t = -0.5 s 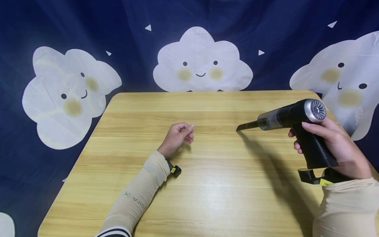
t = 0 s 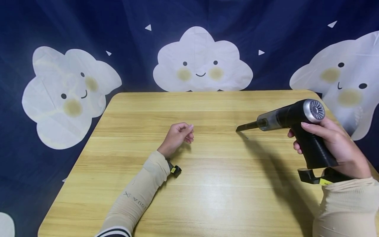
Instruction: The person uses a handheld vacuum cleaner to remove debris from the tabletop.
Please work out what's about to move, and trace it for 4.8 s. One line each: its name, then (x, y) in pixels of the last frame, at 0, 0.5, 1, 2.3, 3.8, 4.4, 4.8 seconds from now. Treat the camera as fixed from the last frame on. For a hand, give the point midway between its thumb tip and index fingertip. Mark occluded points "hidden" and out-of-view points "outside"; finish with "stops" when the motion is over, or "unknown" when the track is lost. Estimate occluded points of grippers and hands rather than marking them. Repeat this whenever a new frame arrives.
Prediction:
black handheld vacuum cleaner: (295, 118) (293, 116) (290, 115) (290, 114) (309, 115) (316, 115) (312, 119)
right hand: (298, 120) (297, 119) (292, 116) (293, 116) (312, 117) (323, 116) (322, 118)

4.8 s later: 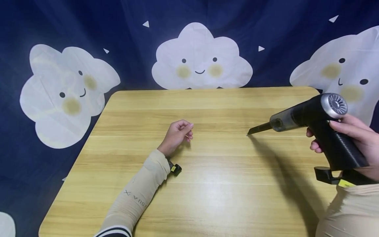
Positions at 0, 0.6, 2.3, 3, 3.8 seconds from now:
black handheld vacuum cleaner: (313, 116) (316, 116) (285, 105) (269, 108) (255, 111)
right hand: (322, 116) (325, 117) (284, 111) unknown

